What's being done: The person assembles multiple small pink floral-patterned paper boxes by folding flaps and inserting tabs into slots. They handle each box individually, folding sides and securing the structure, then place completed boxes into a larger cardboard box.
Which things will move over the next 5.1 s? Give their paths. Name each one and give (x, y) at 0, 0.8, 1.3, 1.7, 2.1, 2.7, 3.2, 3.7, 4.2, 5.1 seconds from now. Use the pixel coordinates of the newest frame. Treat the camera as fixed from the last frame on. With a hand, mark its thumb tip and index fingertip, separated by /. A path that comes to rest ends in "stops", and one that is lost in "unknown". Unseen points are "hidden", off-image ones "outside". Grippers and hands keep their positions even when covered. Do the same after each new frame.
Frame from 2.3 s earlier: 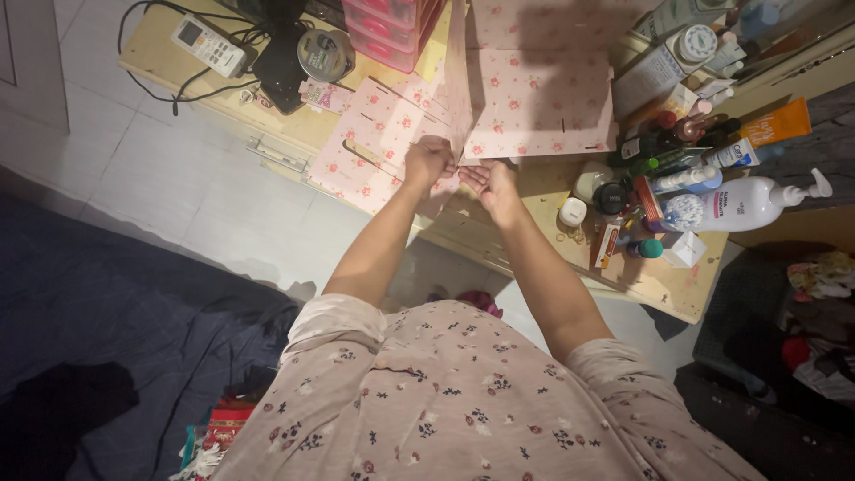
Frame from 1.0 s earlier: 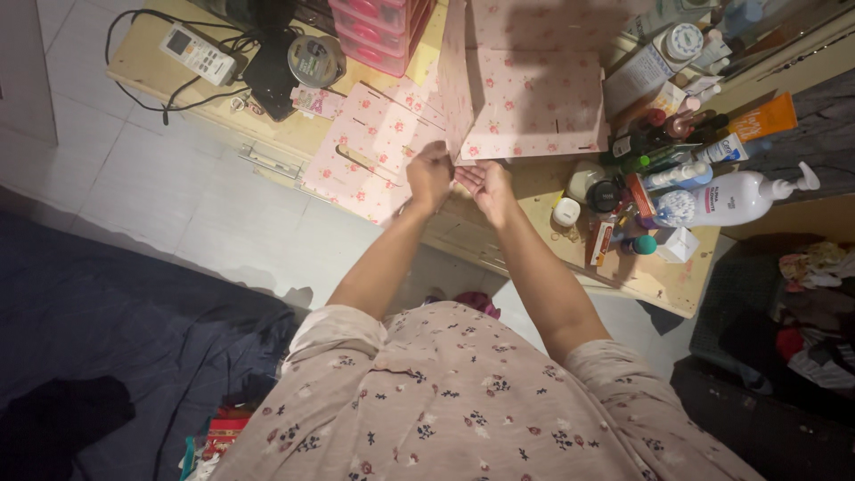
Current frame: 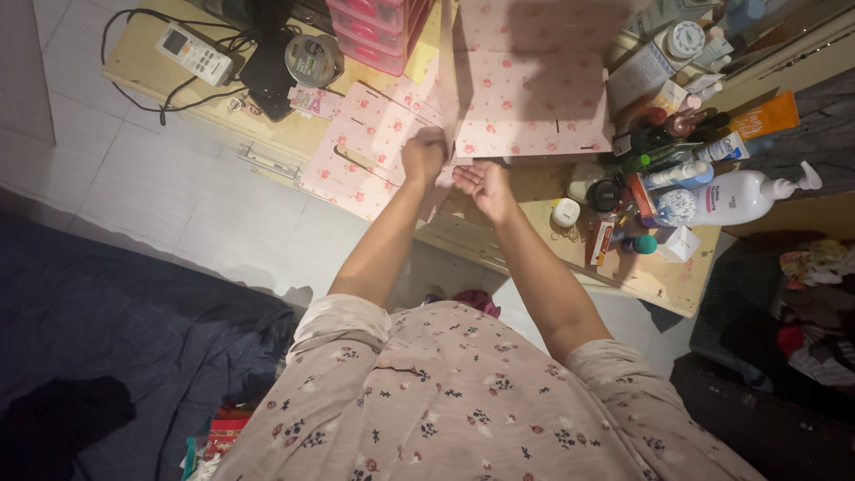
left hand: (439, 144)/(440, 147) (442, 137)/(444, 146) (441, 151)/(443, 146) (435, 150)/(445, 141) (408, 146)/(401, 139) (408, 134)/(402, 135) (422, 98)/(424, 97) (427, 96)/(429, 90) (423, 102)/(427, 89) (424, 104)/(430, 92)

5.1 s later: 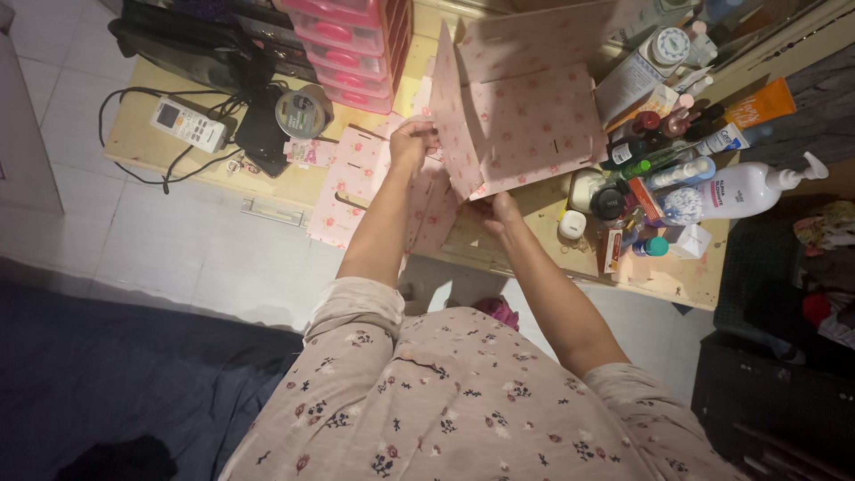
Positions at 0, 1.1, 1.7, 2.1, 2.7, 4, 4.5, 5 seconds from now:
left hand: (429, 137)/(433, 125) (443, 105)/(421, 93) (434, 104)/(429, 85) (425, 93)/(425, 82) (431, 93)/(433, 83) (414, 106)/(420, 98) (410, 110)/(416, 105) (409, 111)/(414, 100)
right hand: (490, 179)/(474, 182) (472, 188)/(466, 183) (491, 166)/(485, 163) (495, 159)/(489, 158) stops

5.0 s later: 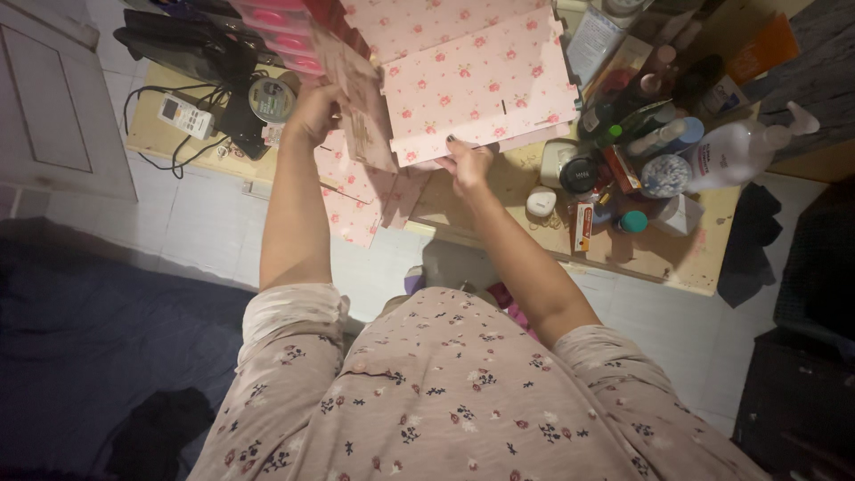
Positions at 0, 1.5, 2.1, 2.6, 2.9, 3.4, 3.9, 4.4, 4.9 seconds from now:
partly assembled pink floral box: (454, 69) (455, 76) (465, 75) (464, 72) (458, 65) (469, 49) (455, 66) (432, 90) (419, 105)
left hand: (343, 97)/(349, 85) (361, 79)/(365, 66) (384, 81)/(378, 61) (389, 86)/(370, 46) (389, 65)/(360, 13) (419, 50)/(382, 4) (397, 56)/(389, 21) (354, 148)/(359, 140) (344, 166)/(344, 159)
right hand: (451, 141)/(451, 137) (453, 146)/(452, 144) (461, 144)/(456, 142) (466, 146)/(462, 145) (469, 90)/(478, 88) outside (383, 25)/outside (383, 45)/(383, 16) (363, 50)/(391, 46)

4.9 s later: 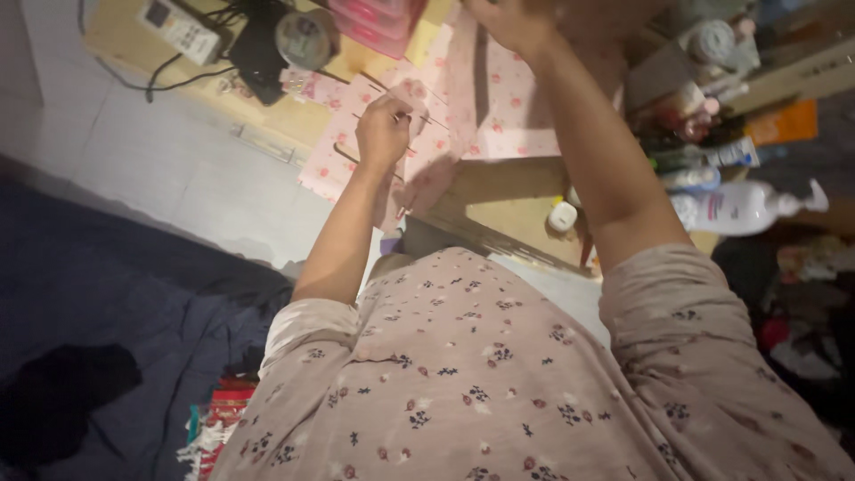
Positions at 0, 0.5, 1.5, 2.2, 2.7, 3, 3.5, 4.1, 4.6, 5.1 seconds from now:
partly assembled pink floral box: (528, 73) (545, 73) (580, 72) (580, 72) (580, 72) (580, 72) (580, 72) (544, 48) (547, 40) (550, 45)
left hand: (405, 115)/(408, 107) (534, 113)/(546, 106) (560, 193)/(565, 187) (437, 119)/(437, 113) (414, 91)/(409, 83) (410, 103)/(411, 90) (429, 90)/(432, 82) (440, 30)/(442, 34) (444, 27)/(446, 29) (449, 20)/(446, 23)

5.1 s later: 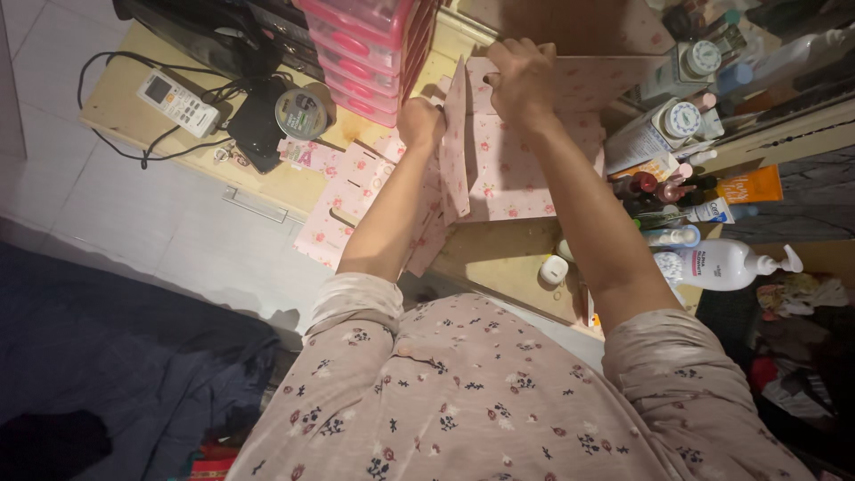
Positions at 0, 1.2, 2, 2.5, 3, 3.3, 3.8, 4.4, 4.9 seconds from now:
left hand: (435, 110)/(433, 111) (437, 121)/(438, 110) (434, 118)/(440, 106) (401, 123)/(405, 107) (384, 167)/(385, 148) (413, 111)/(417, 110) (447, 91)/(455, 72) (438, 94)/(441, 83) (438, 80)/(445, 78)
right hand: (489, 75)/(491, 62) (490, 70)/(492, 56) (493, 70)/(489, 54) (492, 74)/(484, 57) (492, 71)/(493, 67) (488, 75)/(492, 71) (489, 76)/(479, 53) (491, 81)/(459, 59) (490, 79)/(456, 61)

